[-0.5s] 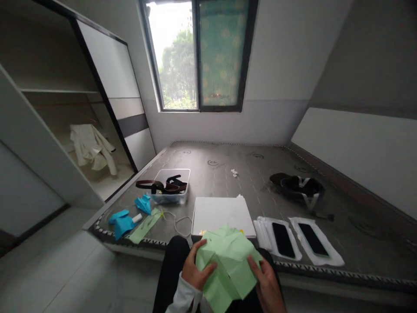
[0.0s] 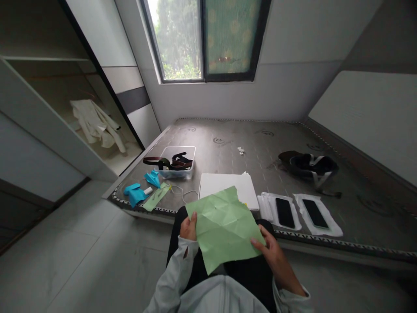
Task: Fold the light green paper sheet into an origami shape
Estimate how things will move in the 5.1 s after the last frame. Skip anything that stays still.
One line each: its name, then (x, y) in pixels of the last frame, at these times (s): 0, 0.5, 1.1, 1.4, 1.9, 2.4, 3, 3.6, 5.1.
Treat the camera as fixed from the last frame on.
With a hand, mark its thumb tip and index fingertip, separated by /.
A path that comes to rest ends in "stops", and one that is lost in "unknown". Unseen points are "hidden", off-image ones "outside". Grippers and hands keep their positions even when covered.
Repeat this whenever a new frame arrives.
light green paper sheet: (223, 229) (227, 239) (232, 247) (228, 221) (240, 235) (229, 240) (226, 216) (247, 227) (241, 221)
right hand: (253, 238)/(249, 227) (248, 228)/(242, 231) (257, 230)/(252, 224) (281, 223)/(255, 213) (242, 226)/(244, 217) (236, 227)/(231, 224) (228, 240)/(227, 220) (245, 230)/(246, 218) (236, 230)/(234, 229)

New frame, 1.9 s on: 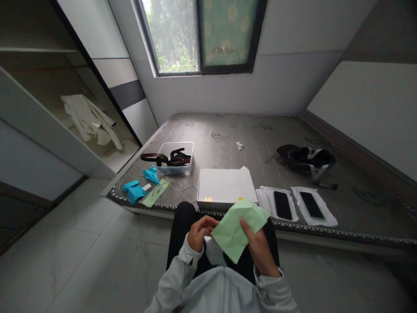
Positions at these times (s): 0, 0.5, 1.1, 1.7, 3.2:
light green paper sheet: (239, 228) (229, 233) (226, 210) (246, 220) (240, 215)
left hand: (212, 230)/(218, 228) (221, 221)/(223, 220) (223, 224)/(228, 219) (218, 232)/(228, 230) (222, 222)/(218, 229)
right hand: (241, 219)/(243, 211) (236, 221)/(230, 218) (228, 234)/(226, 214) (244, 223)/(245, 211) (236, 224)/(234, 222)

